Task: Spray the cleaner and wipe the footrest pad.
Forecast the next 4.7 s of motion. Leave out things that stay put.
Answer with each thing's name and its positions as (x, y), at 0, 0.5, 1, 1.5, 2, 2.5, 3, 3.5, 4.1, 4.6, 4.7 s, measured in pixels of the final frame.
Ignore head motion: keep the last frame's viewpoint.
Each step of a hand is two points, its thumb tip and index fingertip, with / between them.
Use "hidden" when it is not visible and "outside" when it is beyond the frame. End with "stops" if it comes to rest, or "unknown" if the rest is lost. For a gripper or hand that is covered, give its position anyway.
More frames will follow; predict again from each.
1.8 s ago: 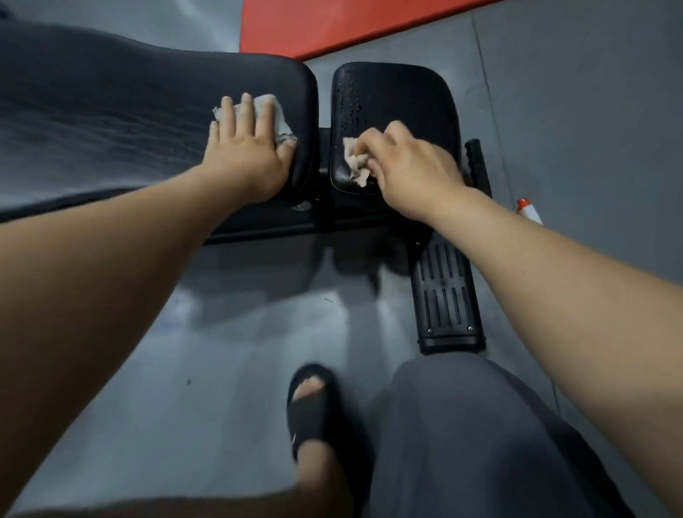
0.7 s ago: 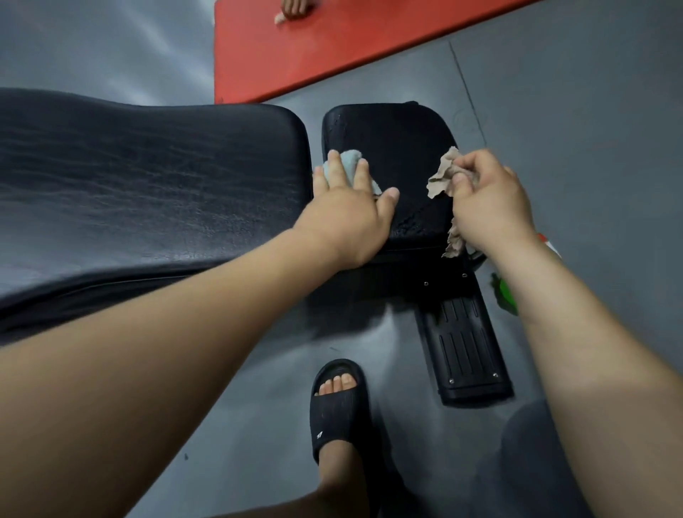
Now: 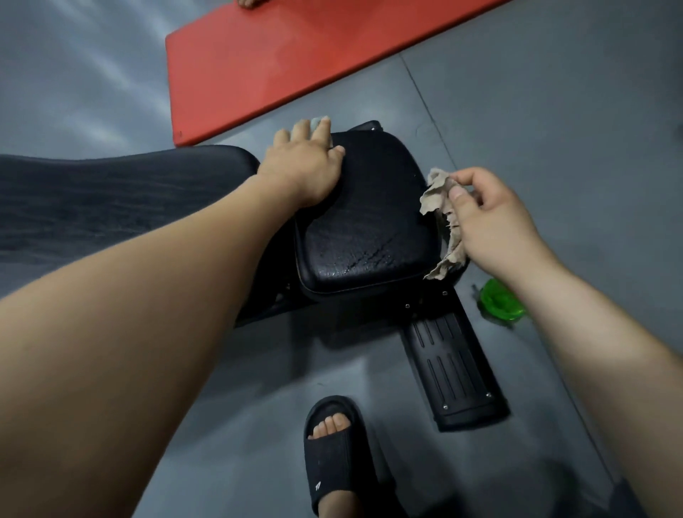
light blue cloth: (319, 128) (372, 147) (433, 169) (415, 225) (425, 176) (343, 135) (392, 225) (342, 171) (308, 158) (327, 265) (327, 275)
crumpled beige cloth: (444, 219) (500, 217) (511, 247) (507, 253) (508, 248) (505, 252) (487, 260) (451, 248) (443, 271) (426, 263) (424, 258)
left hand: (337, 143)/(320, 119) (393, 135)/(387, 126) (448, 210)/(442, 229) (440, 276)/(456, 228) (432, 176)/(431, 162) (340, 144)/(330, 118) (399, 254)/(407, 209) (353, 186)/(348, 152) (324, 173)/(285, 144) (357, 295)/(313, 242) (344, 311)/(316, 244)
right hand: (454, 186)/(445, 190) (511, 178)/(498, 183) (516, 213)/(505, 220) (508, 222)/(500, 225) (510, 219)/(499, 216) (504, 222)/(495, 223) (483, 228)/(478, 237) (437, 195)/(447, 216) (437, 249)/(438, 246) (430, 234)/(425, 233) (428, 231)/(422, 228)

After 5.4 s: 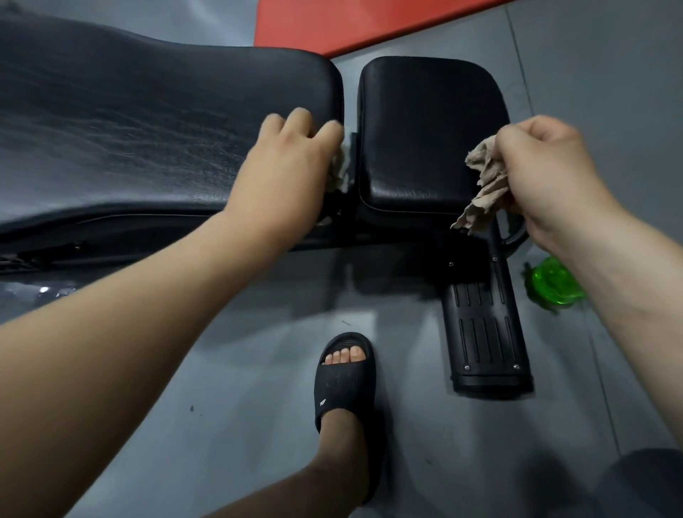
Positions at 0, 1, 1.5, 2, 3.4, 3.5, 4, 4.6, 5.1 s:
light blue cloth: (337, 168) (329, 64) (369, 101) (457, 193) (449, 77) (445, 73) (379, 77) (184, 240) hidden
crumpled beige cloth: (487, 184) (453, 175) (480, 184) (569, 211) (571, 204) (569, 193) (532, 238) (629, 338) hidden
left hand: (292, 171)/(315, 149) (310, 74)/(312, 80) (336, 120)/(341, 126) (423, 206)/(449, 190) (418, 92)/(436, 82) (411, 88)/(437, 73) (357, 93)/(372, 73) (152, 241)/(167, 250) unknown
right hand: (500, 149)/(494, 149) (453, 138)/(450, 145) (496, 140)/(486, 145) (574, 174)/(570, 176) (584, 172)/(585, 170) (587, 167)/(572, 156) (569, 215)/(542, 203) outside/(628, 357) unknown

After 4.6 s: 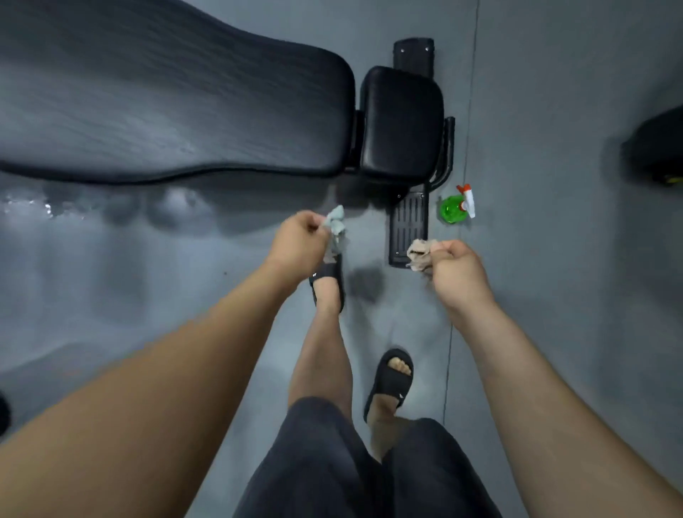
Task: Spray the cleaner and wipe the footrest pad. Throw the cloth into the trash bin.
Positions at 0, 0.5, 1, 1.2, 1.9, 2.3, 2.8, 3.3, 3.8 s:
light blue cloth: (335, 226) (183, 310) outside outside outside hidden outside outside outside
crumpled beige cloth: (422, 254) (252, 275) outside outside outside hidden outside outside outside
left hand: (326, 226)/(330, 229) (175, 303)/(166, 316) outside outside outside unknown
right hand: (430, 244)/(422, 257) (259, 259)/(263, 275) outside outside outside outside outside outside outside

